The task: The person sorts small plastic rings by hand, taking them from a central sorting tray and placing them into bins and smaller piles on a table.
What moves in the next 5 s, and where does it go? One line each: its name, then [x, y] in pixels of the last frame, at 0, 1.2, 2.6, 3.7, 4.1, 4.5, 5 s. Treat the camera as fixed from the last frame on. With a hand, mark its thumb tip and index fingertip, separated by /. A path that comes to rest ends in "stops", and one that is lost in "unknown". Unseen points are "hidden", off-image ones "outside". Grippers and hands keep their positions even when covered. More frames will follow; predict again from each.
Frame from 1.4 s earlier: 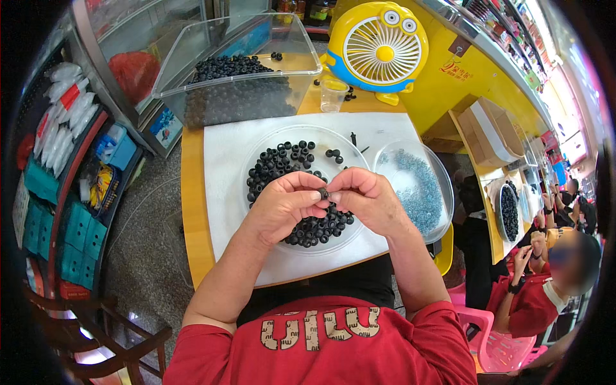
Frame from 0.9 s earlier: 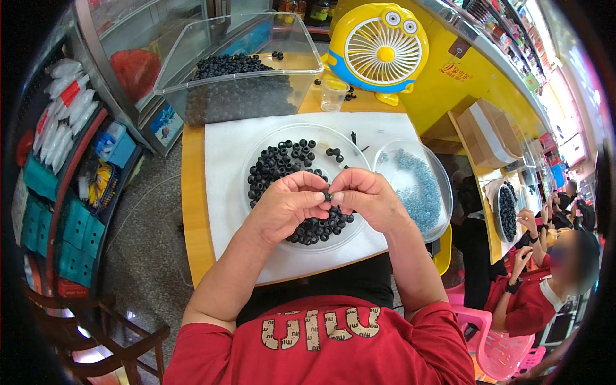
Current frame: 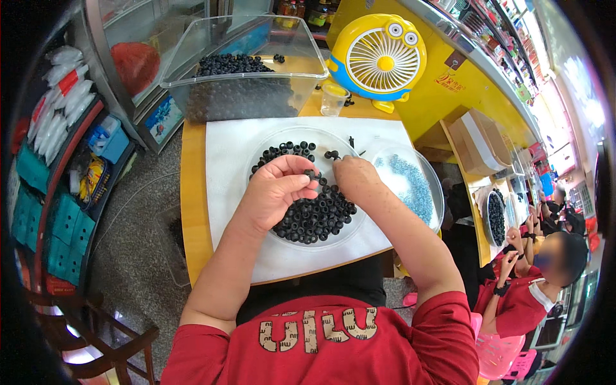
small black plastic ring: [310, 175] [318, 186] [327, 191] [328, 192] [325, 189] [323, 190] hidden
left hand: [308, 173]/[312, 161] [321, 187]/[317, 168] [325, 186]/[327, 186] [327, 191]/[328, 186] [324, 187]/[329, 183] [324, 189]/[328, 185] [256, 55]/[249, 46]
right hand: [345, 172]/[345, 173] [331, 187]/[328, 177] [334, 197]/[330, 177] [335, 198]/[334, 178] [331, 194]/[332, 178] [331, 196]/[334, 184] [397, 191]/[398, 182]

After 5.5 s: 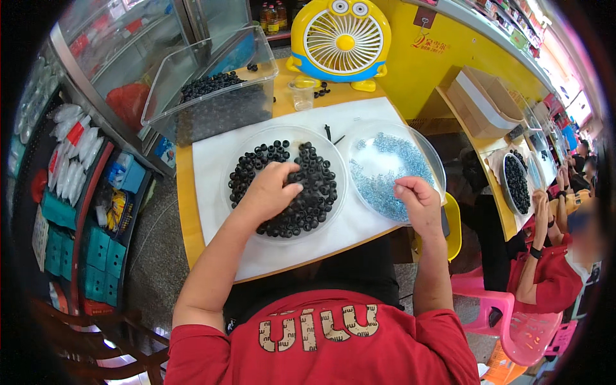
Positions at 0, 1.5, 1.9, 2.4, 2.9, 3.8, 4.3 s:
left hand: [296, 184]/[291, 170] [261, 162]/[266, 156] [267, 178]/[271, 168] [272, 177]/[275, 169] [285, 181]/[286, 177] [299, 176]/[300, 174] [301, 182]/[303, 179]
right hand: [402, 187]/[400, 180] [385, 169]/[382, 164] [373, 166]/[372, 166] [380, 164]/[374, 160] [383, 175]/[378, 171] [399, 177]/[395, 173] [388, 182]/[385, 176]

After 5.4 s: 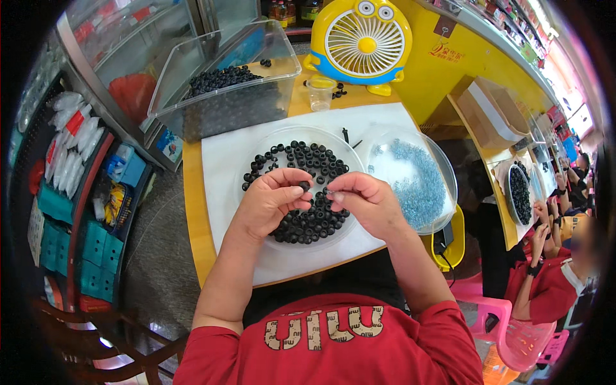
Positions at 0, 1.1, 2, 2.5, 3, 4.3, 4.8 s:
small black plastic ring: [304, 186] [282, 172] [291, 179] [308, 193] [310, 195] [311, 191] [311, 189]
left hand: [301, 186]/[307, 172] [284, 173]/[289, 160] [292, 180]/[292, 168] [306, 192]/[309, 176] [310, 196]/[312, 178] [306, 187]/[312, 187] [307, 188]/[312, 187]
right hand: [339, 195]/[333, 185] [337, 175]/[334, 173] [312, 186]/[310, 181] [324, 188]/[318, 184] [326, 190]/[316, 186] [317, 196]/[312, 176] [317, 198]/[317, 176]

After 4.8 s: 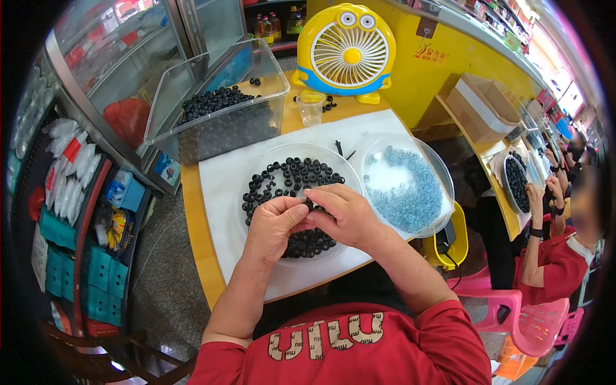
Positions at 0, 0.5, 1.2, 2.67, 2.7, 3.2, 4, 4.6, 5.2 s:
small black plastic ring: hidden hidden hidden [284, 191] [284, 191] [289, 191] [309, 200] [311, 205] [313, 204]
left hand: [304, 203]/[309, 200] [306, 200]/[309, 200] [226, 140]/[219, 127] [284, 193]/[284, 182] [284, 193]/[284, 181] [288, 191]/[287, 181] [305, 200]/[308, 188] [309, 203]/[310, 192] [311, 204]/[312, 194]
right hand: [316, 211]/[313, 190] [313, 212]/[311, 196] [355, 192]/[355, 173] [394, 182]/[388, 176] [397, 179]/[391, 174] [389, 165]/[387, 161] [394, 167]/[390, 160] [401, 171]/[395, 166] [390, 166]/[386, 162]

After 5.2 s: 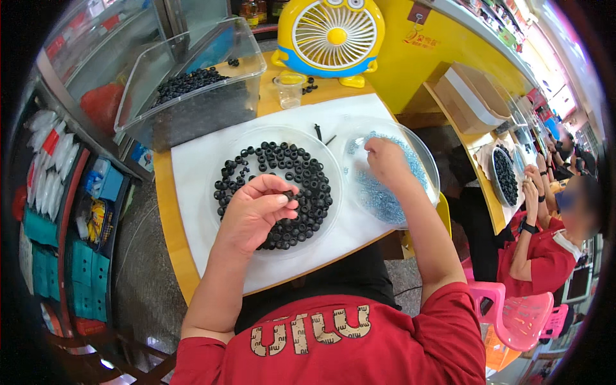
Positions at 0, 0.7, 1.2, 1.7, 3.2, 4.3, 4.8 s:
small black plastic ring: [288, 195] [293, 196] [288, 189] [200, 161] [291, 195] stops
left hand: [285, 195]/[286, 184] [292, 196]/[296, 176] [287, 187]/[290, 170] [196, 163]/[193, 153] [289, 195]/[284, 176] [287, 189]/[277, 177] [293, 193]/[286, 179]
right hand: [373, 154]/[369, 150] [303, 191]/[303, 187] [306, 191]/[299, 182] [298, 181]/[290, 175] [302, 192]/[295, 185] [297, 198]/[294, 182] [301, 201]/[298, 184]

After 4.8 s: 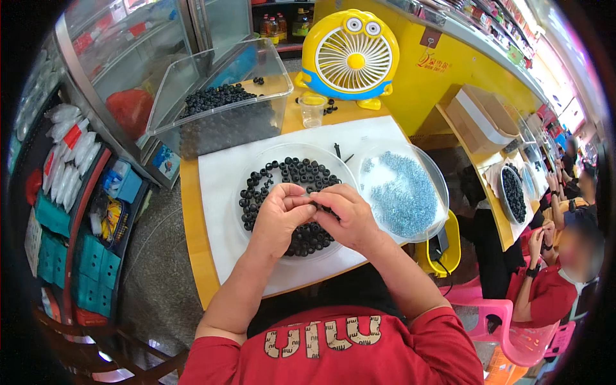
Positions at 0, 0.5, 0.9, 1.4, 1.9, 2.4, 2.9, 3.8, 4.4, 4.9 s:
small black plastic ring: [315, 204] [314, 205] [322, 208] [326, 214] [327, 221] [296, 185] hidden hidden hidden hidden
left hand: [315, 203]/[308, 191] [313, 204]/[321, 201] [323, 211]/[325, 203] [325, 217]/[328, 202] [331, 226]/[333, 209] [294, 187]/[291, 175] [266, 163]/[265, 159] [267, 173]/[270, 168] [292, 201]/[294, 194] [271, 184]/[273, 179]
right hand: [321, 211]/[320, 195] [321, 208]/[319, 196] [333, 209]/[326, 198] [337, 207]/[321, 215] [338, 210]/[325, 221] [349, 203]/[332, 210] [351, 377]/[335, 377] [377, 184]/[377, 164] [395, 179]/[392, 175] [390, 183]/[388, 181]

